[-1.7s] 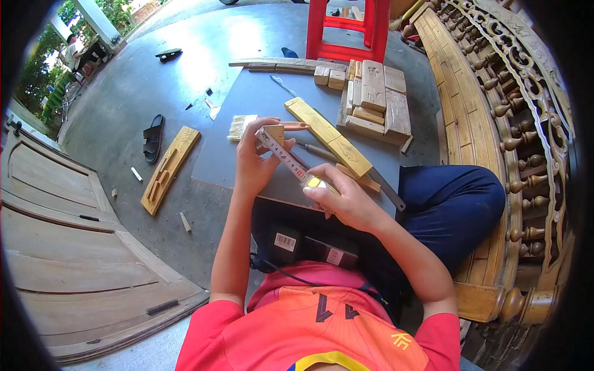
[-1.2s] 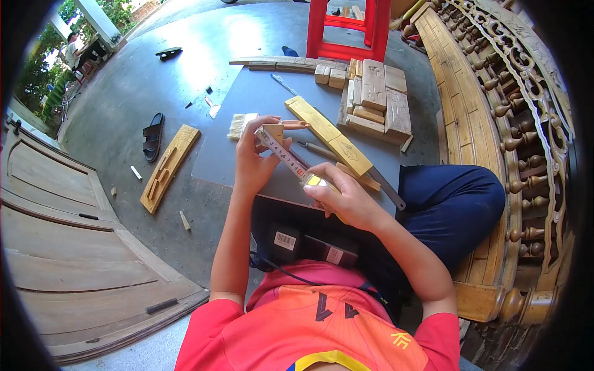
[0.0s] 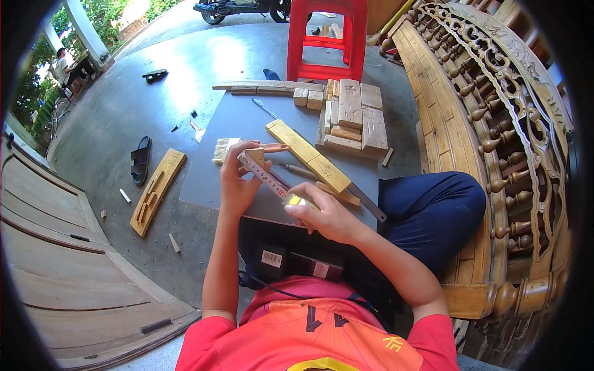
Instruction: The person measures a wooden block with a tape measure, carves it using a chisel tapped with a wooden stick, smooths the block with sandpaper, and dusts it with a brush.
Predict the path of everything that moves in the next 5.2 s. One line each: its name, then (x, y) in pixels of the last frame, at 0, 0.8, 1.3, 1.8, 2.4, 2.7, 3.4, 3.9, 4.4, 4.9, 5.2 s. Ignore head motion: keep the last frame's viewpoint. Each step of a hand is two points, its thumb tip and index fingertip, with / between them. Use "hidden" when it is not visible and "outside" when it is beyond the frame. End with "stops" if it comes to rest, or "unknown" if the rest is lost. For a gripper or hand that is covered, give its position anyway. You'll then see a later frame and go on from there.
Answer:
small carved wooden block: (254, 158) (253, 157) (252, 157) (252, 157) (252, 157) (252, 157) (253, 156) (253, 154) (241, 151) (247, 154) (254, 155)
yellow tape measure: (295, 201) (295, 201) (294, 201) (293, 201) (294, 201) (293, 201) (297, 201) (299, 198) (302, 194) (368, 175) (360, 171)
left hand: (269, 165)/(255, 145) (267, 165)/(255, 144) (267, 164)/(254, 144) (266, 164)/(253, 144) (265, 164)/(253, 143) (265, 164)/(252, 143) (266, 164)/(254, 142) (265, 164)/(252, 140) (256, 156)/(241, 136) (264, 156)/(241, 143) (265, 162)/(244, 145)
right hand: (288, 207)/(290, 200) (289, 206)/(289, 199) (288, 207)/(289, 200) (289, 206)/(288, 199) (288, 206)/(288, 199) (288, 206)/(288, 199) (290, 206)/(288, 201) (290, 201)/(291, 201) (294, 196)/(295, 178) (352, 180)/(365, 154) (347, 169)/(351, 148)

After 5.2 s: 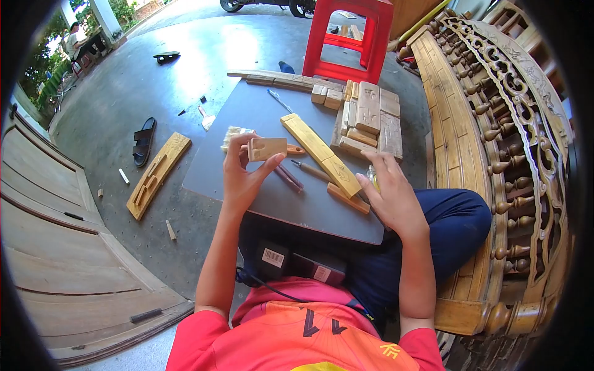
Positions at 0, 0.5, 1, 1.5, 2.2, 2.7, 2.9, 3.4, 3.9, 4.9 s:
small carved wooden block: (267, 149) (261, 177) (255, 179) stops
curved yellowish wooden stick: (321, 154) (320, 151) (374, 101) (387, 111) (389, 134) (407, 146) (398, 146) (385, 149) (385, 150) (470, 127)
wooden-handled chisel: (314, 172) (314, 172) (329, 178) (305, 188) (289, 179) (302, 159) (296, 156) (286, 161) (285, 159) (274, 153)
left hand: (280, 158)/(259, 138) (261, 181)/(244, 155) (315, 182)/(320, 166) (299, 189)/(298, 173) (274, 180)/(272, 167) (299, 168)/(299, 143) (296, 161)/(292, 143) (298, 155)/(288, 152) (294, 148)/(284, 149) (285, 142)/(276, 139)
right hand: (363, 175)/(370, 154) (330, 180)/(350, 160) (388, 146)/(392, 140) (391, 146)/(381, 144) (392, 174)/(378, 166) (404, 190)/(388, 176) (396, 190)/(379, 179) (385, 194)/(369, 186) (384, 196)/(372, 186) (446, 172)/(446, 144)

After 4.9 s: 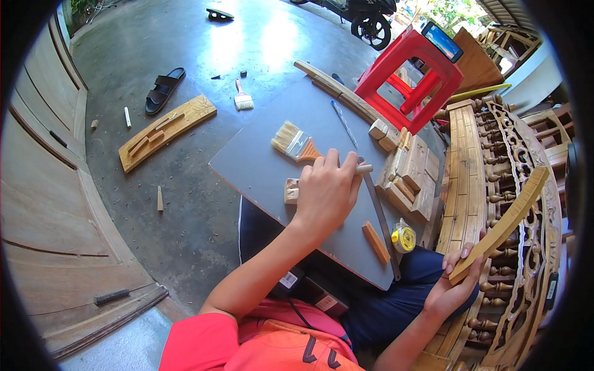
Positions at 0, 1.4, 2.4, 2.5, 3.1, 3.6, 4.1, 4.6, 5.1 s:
curved yellowish wooden stick: (506, 227) (477, 229) (464, 230) (465, 230) (459, 228) (449, 226) (502, 233) (494, 208) (376, 195)
wooden-handled chisel: (336, 175) (349, 185) (355, 186) (357, 186) (344, 192) (333, 186) (331, 174) (330, 174) (323, 173)
left hand: (358, 172)/(350, 165) (370, 185)/(361, 180) (369, 188)/(375, 178) (368, 189)/(374, 177) (371, 194)/(360, 186) (361, 184)/(351, 177) (356, 168)/(344, 166) (353, 164)/(342, 160) (345, 162)/(335, 159)
right hand: (482, 255)/(484, 232) (456, 259)/(456, 235) (448, 261)/(445, 237) (447, 262)/(444, 237) (441, 263)/(439, 237) (433, 262)/(431, 236) (482, 258)/(483, 227) (475, 238)/(466, 208) (393, 250)/(403, 220)

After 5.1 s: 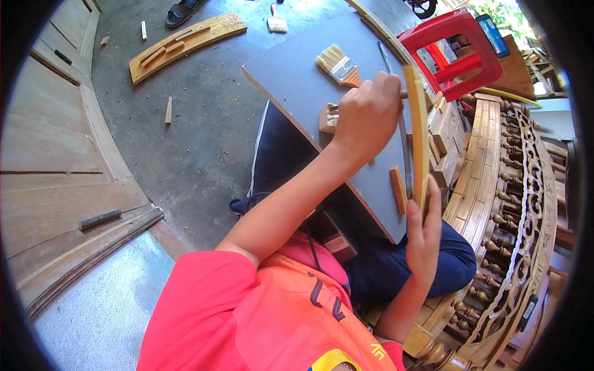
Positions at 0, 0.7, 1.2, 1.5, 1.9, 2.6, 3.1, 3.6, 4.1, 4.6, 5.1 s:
curved yellowish wooden stick: (420, 139) (472, 173) (463, 168) (462, 169) (456, 169) (444, 181) (459, 180) (488, 203) (414, 148) (459, 195) (450, 185)
wooden-handled chisel: (373, 100) (396, 117) (397, 119) (396, 116) (389, 109) (388, 99) (384, 98) (381, 99) (375, 100) (373, 101) (367, 99)
left hand: (397, 97)/(391, 90) (423, 130)/(416, 117) (413, 132)/(406, 123) (422, 130)/(414, 119) (416, 122)/(407, 112) (418, 104)/(404, 98) (413, 105)/(399, 97) (411, 109)/(396, 100) (405, 109)/(390, 100) (395, 110)/(385, 101) (392, 104)/(382, 97)
right hand: (428, 200)/(439, 174) (457, 210)/(453, 187) (448, 210)/(444, 186) (446, 211)/(442, 187) (442, 209)/(438, 186) (468, 217)/(474, 194) (438, 210)/(448, 192) (450, 218)/(463, 196) (397, 206)/(407, 184) (420, 216)/(435, 194) (395, 217)/(397, 186)

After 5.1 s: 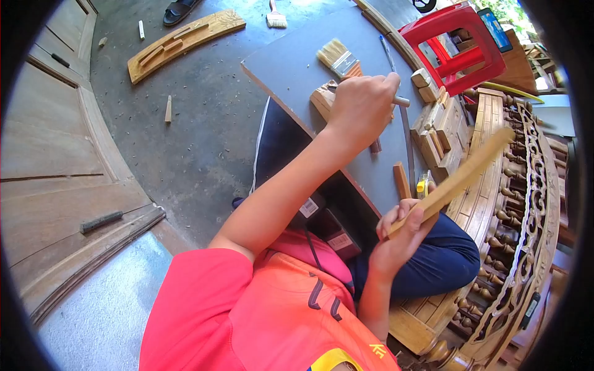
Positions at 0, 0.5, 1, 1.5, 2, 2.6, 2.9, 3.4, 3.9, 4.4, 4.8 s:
curved yellowish wooden stick: (455, 183) (448, 178) (395, 132) (421, 146) (391, 166) (388, 173) (383, 168) (430, 177) (420, 176) stops
wooden-handled chisel: (370, 95) (365, 90) (360, 86) (362, 46) (393, 89) (343, 67) (331, 58) (389, 124) stops
left hand: (395, 99)/(386, 93) (391, 96)/(382, 88) (388, 87)/(378, 80) (391, 42)/(365, 59) (414, 96)/(405, 92) (348, 25)/(332, 41) (329, 14)/(318, 37) (411, 143)/(410, 128) (405, 144)/(422, 138) (407, 139)/(409, 128) (411, 137)/(406, 130)
right hand: (399, 215)/(401, 183) (413, 195)/(424, 175) (381, 189)/(392, 169) (399, 204)/(411, 182) (377, 227)/(401, 191) (370, 231)/(390, 192) (368, 224)/(391, 188) (410, 226)/(419, 211) (403, 224)/(418, 205) stops

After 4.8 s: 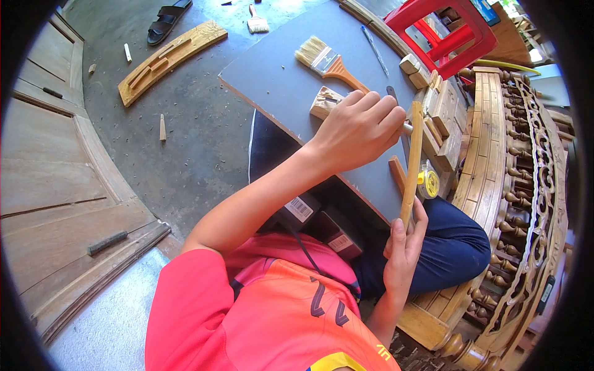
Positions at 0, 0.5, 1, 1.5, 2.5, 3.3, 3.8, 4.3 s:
curved yellowish wooden stick: (413, 167) (414, 165) (419, 163) (443, 198) (469, 223) (406, 180) (444, 183) (448, 181)
wooden-handled chisel: (372, 116) (372, 113) (371, 110) (371, 102) (370, 106) (369, 105) (377, 114) (376, 111)
left hand: (399, 129)/(392, 122) (399, 124)/(397, 119) (396, 120)/(396, 110) (399, 109)/(387, 104) (394, 115)/(386, 108) (393, 112)/(385, 104) (404, 126)/(397, 118) (403, 123)/(394, 113)
right hand: (400, 220)/(414, 197) (402, 218)/(416, 196) (405, 220)/(418, 196) (403, 232)/(426, 202) (432, 229)/(446, 204) (373, 220)/(391, 193) (418, 218)/(422, 192) (421, 220)/(427, 193)

